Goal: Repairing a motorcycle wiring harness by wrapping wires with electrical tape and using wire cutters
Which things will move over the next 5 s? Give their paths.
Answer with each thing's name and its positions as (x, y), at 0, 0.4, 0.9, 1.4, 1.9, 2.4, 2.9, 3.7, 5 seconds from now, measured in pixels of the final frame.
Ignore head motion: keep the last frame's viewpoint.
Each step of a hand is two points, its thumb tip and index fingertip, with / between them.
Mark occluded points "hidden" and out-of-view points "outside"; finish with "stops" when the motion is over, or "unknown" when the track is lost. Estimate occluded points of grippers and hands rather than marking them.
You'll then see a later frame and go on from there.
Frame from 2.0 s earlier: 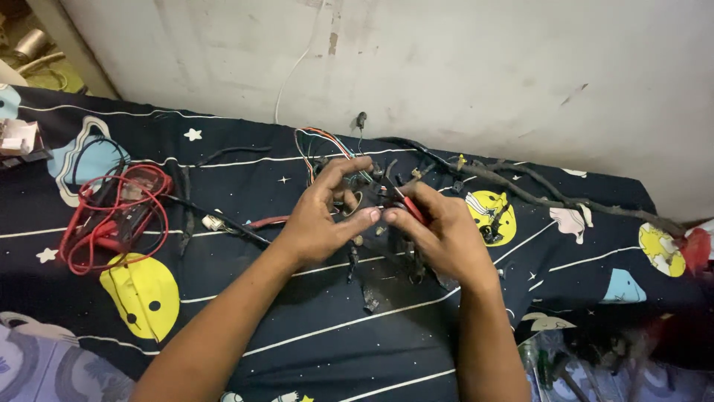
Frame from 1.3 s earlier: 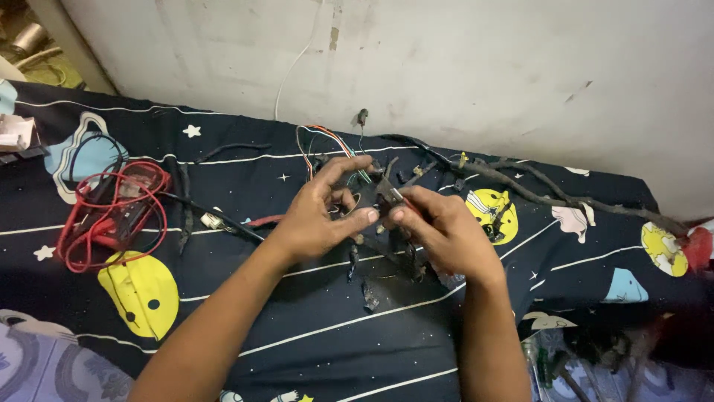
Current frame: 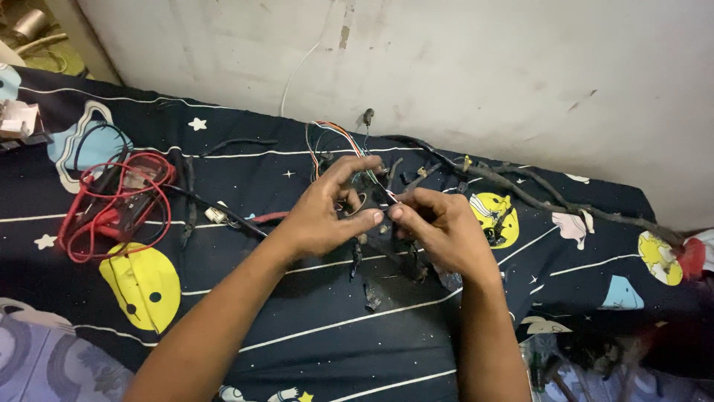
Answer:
black electrical tape roll: (353, 202) (353, 204) (354, 206) (356, 208) (359, 210) (354, 206) (353, 199) (341, 197) (343, 184)
red-handled wire cutters: (408, 210) (409, 211) (410, 213) (415, 216) (422, 219) (427, 219) (420, 221) (428, 190) (412, 179)
motorcycle wiring harness: (390, 201) (390, 201) (388, 203) (388, 205) (392, 206) (399, 201) (406, 197) (404, 179) (377, 174)
left hand: (376, 214)/(378, 163) (377, 218)/(380, 167) (375, 222)/(383, 171) (378, 228)/(386, 172) (379, 228)/(390, 175) (376, 225)/(384, 168) (376, 218)/(385, 160) (371, 211)/(367, 130) (358, 180)/(349, 166)
right hand: (393, 212)/(389, 213) (394, 213)/(385, 211) (393, 214)/(387, 218) (390, 215)/(387, 220) (394, 218)/(392, 226) (403, 214)/(404, 228) (426, 174)/(411, 171) (397, 181)/(404, 180) (373, 178)/(373, 166)

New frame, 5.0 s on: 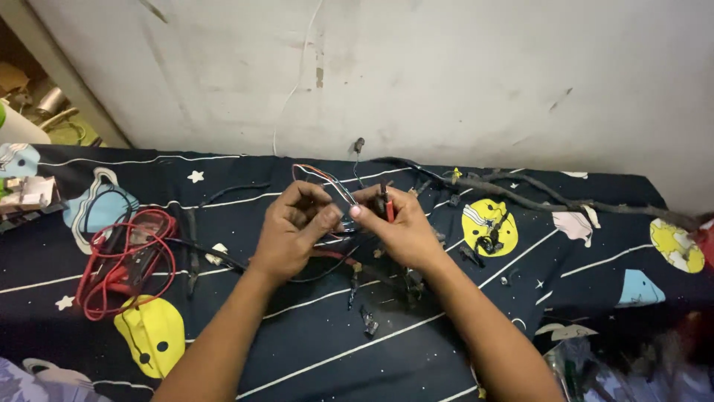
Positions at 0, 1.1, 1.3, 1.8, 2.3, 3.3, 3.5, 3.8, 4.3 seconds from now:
red-handled wire cutters: (387, 205) (394, 213) (395, 214) (398, 220) (403, 216) (388, 228) (391, 229) (388, 229) (388, 223)
motorcycle wiring harness: (354, 205) (355, 211) (354, 211) (357, 214) (362, 211) (348, 224) (349, 225) (346, 222) (348, 217)
left hand: (335, 214)/(327, 201) (338, 213)/(329, 203) (339, 216)/(329, 205) (333, 204)/(324, 193) (316, 197)/(300, 171) (318, 200)/(320, 199) (323, 204)/(332, 200) (320, 203)/(330, 192) (321, 204)/(331, 190)
right hand: (350, 210)/(350, 198) (354, 212)/(352, 202) (355, 214)/(352, 207) (360, 214)/(352, 206) (364, 210)/(356, 198) (352, 228)/(348, 221) (354, 228)/(352, 221) (349, 226)/(348, 221) (352, 218)/(349, 213)

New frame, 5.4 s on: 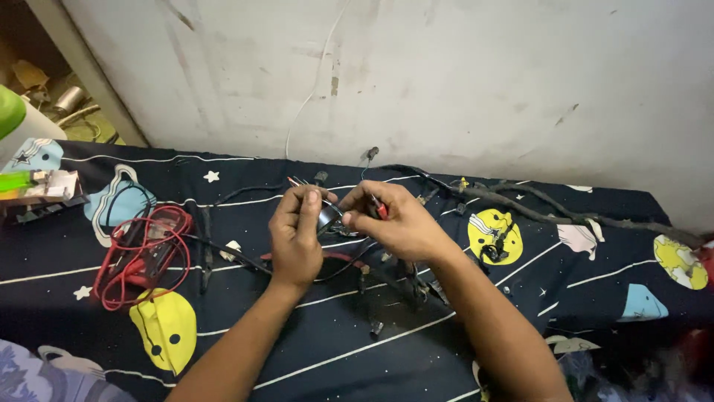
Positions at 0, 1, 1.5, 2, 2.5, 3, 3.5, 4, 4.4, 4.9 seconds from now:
black electrical tape roll: (327, 218) (336, 223) (336, 223) (342, 224) (350, 224) (348, 216) (339, 219) (332, 214) (338, 214) (343, 215)
red-handled wire cutters: (379, 209) (386, 210) (388, 210) (389, 213) (396, 207) (398, 204) (396, 208) (403, 210) (407, 209) (399, 213)
motorcycle wiring harness: (343, 213) (346, 212) (346, 212) (350, 212) (362, 201) (376, 200) (378, 206) (380, 209) (384, 205) (377, 208)
left hand: (312, 191)/(326, 197) (325, 201)/(331, 195) (327, 205)/(329, 196) (337, 210)/(335, 193) (372, 235)/(332, 182) (367, 232)/(342, 178) (363, 239)/(345, 197) (353, 227)/(342, 212) (361, 227)/(345, 208) (365, 229)/(350, 217)
right hand: (344, 221)/(344, 213) (346, 215)/(346, 213) (347, 215)/(346, 211) (351, 217)/(353, 218) (364, 200)/(364, 203) (360, 203)/(363, 205) (366, 211)/(370, 213) (370, 217)/(376, 221) (367, 211)/(371, 209) (366, 212)/(373, 216)

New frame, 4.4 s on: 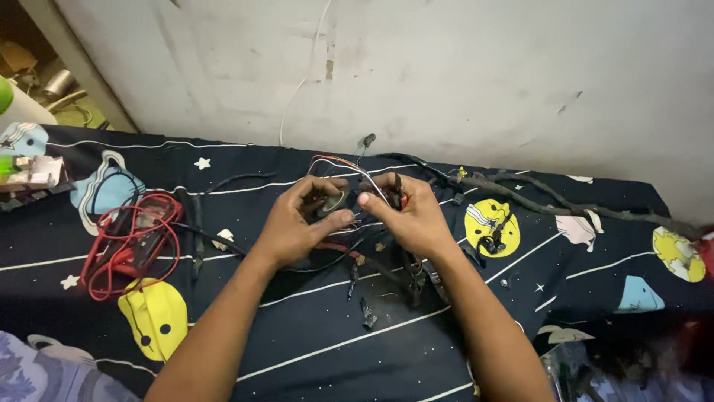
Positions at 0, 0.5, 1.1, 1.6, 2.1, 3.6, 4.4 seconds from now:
black electrical tape roll: (330, 202) (335, 204) (328, 205) (336, 199) (334, 197) (329, 194) (349, 177)
red-handled wire cutters: (400, 198) (393, 201) (395, 198) (400, 198) (395, 199) (388, 201) (380, 207)
motorcycle wiring harness: (377, 193) (371, 196) (363, 190) (359, 193) (351, 195) (347, 199) (342, 198)
left hand: (354, 216)/(337, 196) (358, 218)/(342, 205) (350, 205)/(341, 202) (343, 200)/(341, 201) (344, 196)/(340, 198) (339, 200)/(335, 186) (339, 193)/(329, 183)
right hand: (359, 199)/(364, 197) (359, 201)/(367, 205) (358, 192)/(363, 196) (357, 200)/(360, 188) (353, 202)/(355, 189) (348, 201)/(343, 186) (342, 208)/(340, 198)

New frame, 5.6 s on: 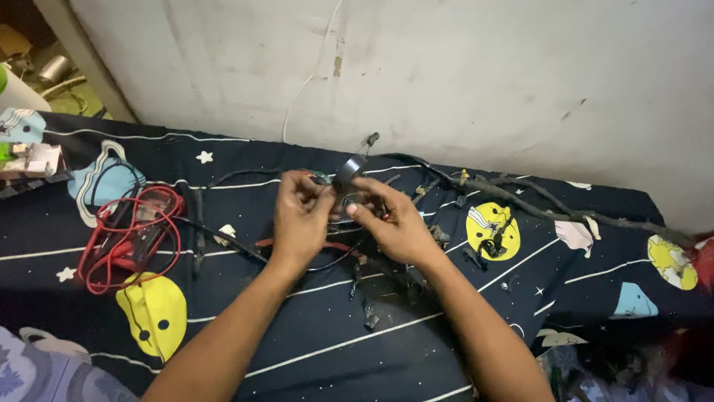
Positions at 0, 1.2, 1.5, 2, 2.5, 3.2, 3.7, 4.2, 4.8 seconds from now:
black electrical tape roll: (349, 171) (338, 182) (342, 191) (341, 197) (341, 201) (358, 173) (352, 175) (347, 199) (349, 193)
red-handled wire cutters: (383, 210) (391, 205) (392, 206) (391, 206) (394, 206) (391, 204) (382, 210) (380, 205) (400, 200)
motorcycle wiring harness: (343, 200) (353, 199) (355, 194) (355, 193) (357, 194) (351, 197) (347, 202) (360, 201) (365, 186)
left hand: (330, 192)/(315, 185) (348, 203)/(338, 188) (348, 198)/(331, 205) (349, 218)/(343, 192) (351, 209)/(338, 192) (343, 203)/(327, 158) (344, 199)/(318, 160) (354, 212)/(348, 164) (359, 208)/(351, 176)
right hand: (350, 210)/(353, 184) (361, 201)/(360, 201) (363, 196)/(359, 190) (357, 199)/(356, 191) (360, 197)/(359, 196) (356, 202)/(357, 204) (348, 210)/(349, 212) (356, 203)/(359, 206) (369, 187)/(368, 189)

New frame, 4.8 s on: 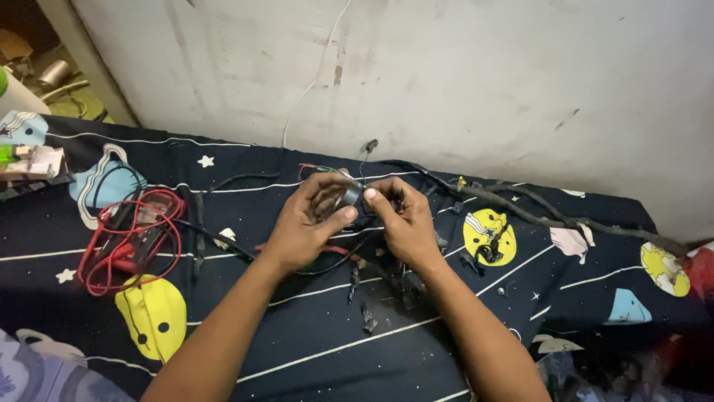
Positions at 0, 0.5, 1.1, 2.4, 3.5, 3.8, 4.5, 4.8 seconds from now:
black electrical tape roll: (348, 198) (334, 204) (349, 180) (326, 225) (338, 205) stops
red-handled wire cutters: (398, 204) (393, 209) (387, 214) (376, 213) (392, 208) (403, 204) (396, 209) (397, 208)
motorcycle wiring harness: (364, 191) (357, 196) (349, 206) (343, 206) (356, 199) (363, 202) (363, 195) (362, 194)
left hand: (358, 212)/(350, 180) (348, 221)/(351, 174) (335, 211)/(320, 151) (334, 200)/(323, 157) (351, 207)/(345, 186) (351, 211)/(347, 185) (359, 208)/(349, 191) (360, 211)/(346, 195)
right hand: (367, 192)/(367, 194) (358, 198)/(357, 201) (352, 209)/(353, 211) (348, 211)/(351, 212) (357, 203)/(358, 194) (369, 199)/(374, 178) (365, 194)/(362, 195) (363, 197)/(362, 196)

